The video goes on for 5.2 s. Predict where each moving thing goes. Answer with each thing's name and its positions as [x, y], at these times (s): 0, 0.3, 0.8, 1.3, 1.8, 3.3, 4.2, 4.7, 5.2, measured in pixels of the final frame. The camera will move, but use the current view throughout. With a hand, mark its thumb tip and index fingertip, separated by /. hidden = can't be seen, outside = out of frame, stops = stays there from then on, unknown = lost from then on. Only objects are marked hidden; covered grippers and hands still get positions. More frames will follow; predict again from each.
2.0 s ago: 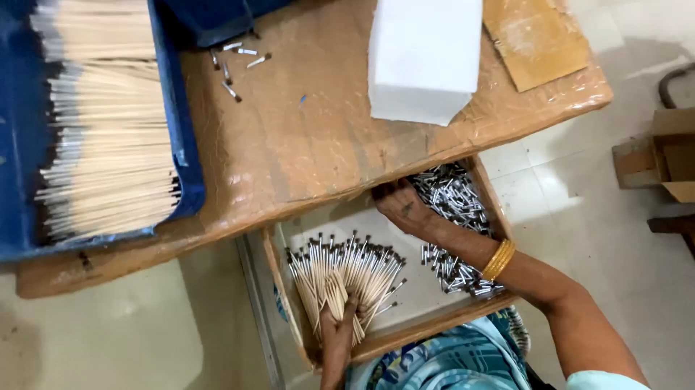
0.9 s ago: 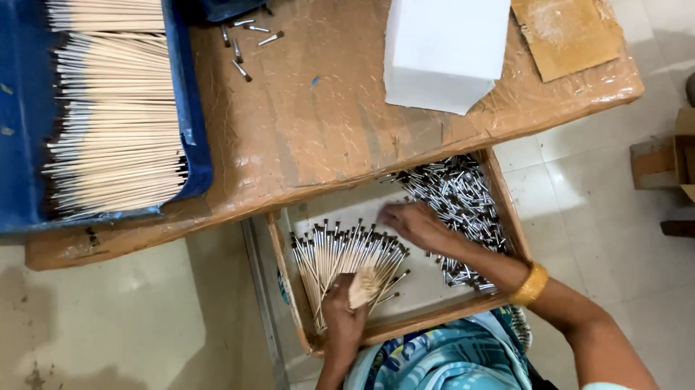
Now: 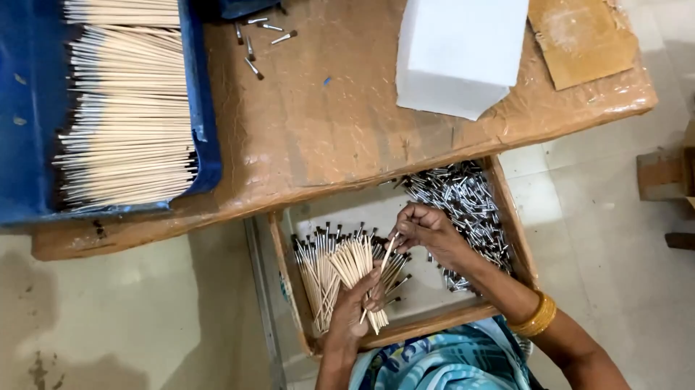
bundle of wooden sticks: [358, 276] [373, 286] [361, 284] [337, 289] [349, 279] [344, 278] [369, 284] [346, 278] [375, 286]
left hand: [374, 274]/[381, 264] [380, 284]/[381, 273] [377, 283]/[375, 275] [351, 294]/[353, 291] [373, 278]/[373, 278] [366, 274]/[370, 266] [364, 300]/[354, 276] [373, 276]/[372, 265] [379, 292]/[380, 271]
right hand: [403, 223]/[399, 229] [394, 235]/[394, 242] [388, 236]/[393, 242] [381, 192]/[374, 184] [398, 225]/[395, 230] [396, 219]/[390, 222] [417, 187]/[407, 172] [401, 218]/[400, 218] [397, 240]/[397, 244]

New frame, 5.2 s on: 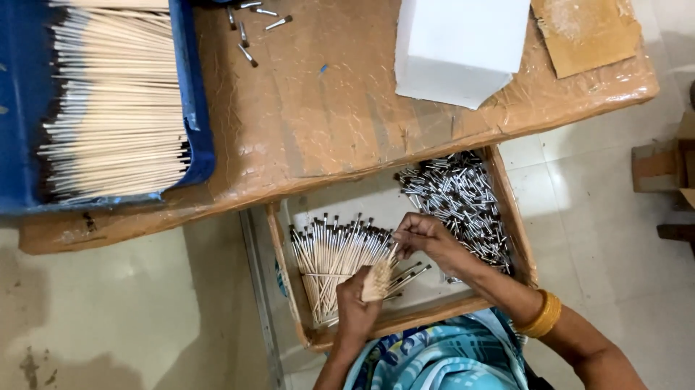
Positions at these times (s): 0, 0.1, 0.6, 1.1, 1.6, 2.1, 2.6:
bundle of wooden sticks: [376, 281] [375, 286] [343, 276] [367, 275] [355, 269] [353, 273] [370, 292]
left hand: [379, 287]/[380, 266] [371, 292]/[371, 272] [359, 284]/[362, 272] [374, 290]/[377, 277] [372, 271]/[377, 260] [379, 279]/[379, 271] [379, 288]/[377, 274]
right hand: [398, 235]/[398, 239] [396, 235]/[394, 238] [415, 182]/[405, 167] [416, 184]/[418, 174] [407, 218]/[403, 224] [403, 231]/[403, 236] [395, 242]/[398, 247]

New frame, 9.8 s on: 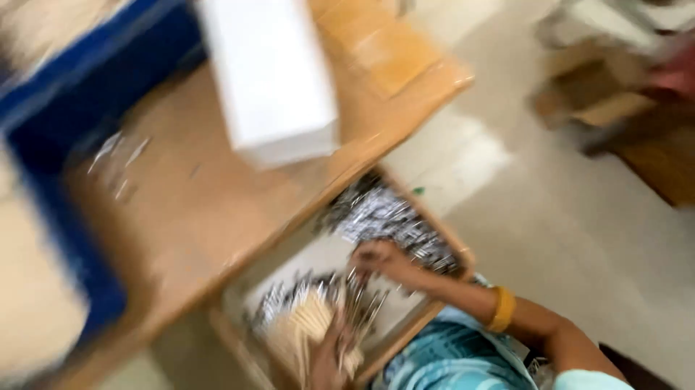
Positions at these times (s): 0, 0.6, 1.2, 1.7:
bundle of wooden sticks: [309, 325] [331, 335] [318, 341] [319, 336]
left hand: [339, 321]/[348, 312] [356, 327]/[354, 316] [335, 337]/[335, 326] [337, 326]/[339, 318]
right hand: [355, 262]/[352, 263] [347, 284]/[352, 286] [320, 236]/[316, 229] [322, 267]/[324, 266]

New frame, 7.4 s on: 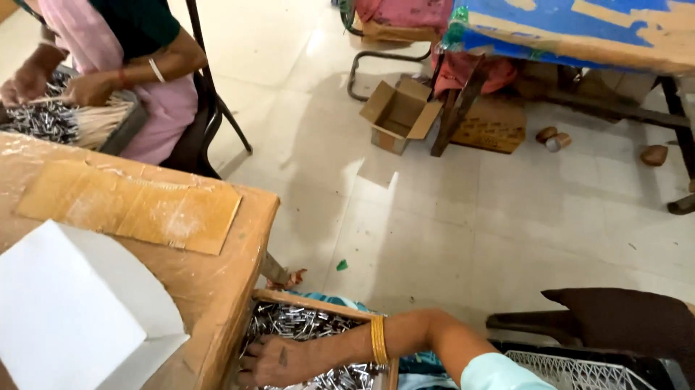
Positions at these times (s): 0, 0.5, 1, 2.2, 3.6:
right hand: [260, 380]/[253, 371] [265, 364]/[242, 356] [272, 388]/[269, 387] outside [256, 368]/[246, 363]

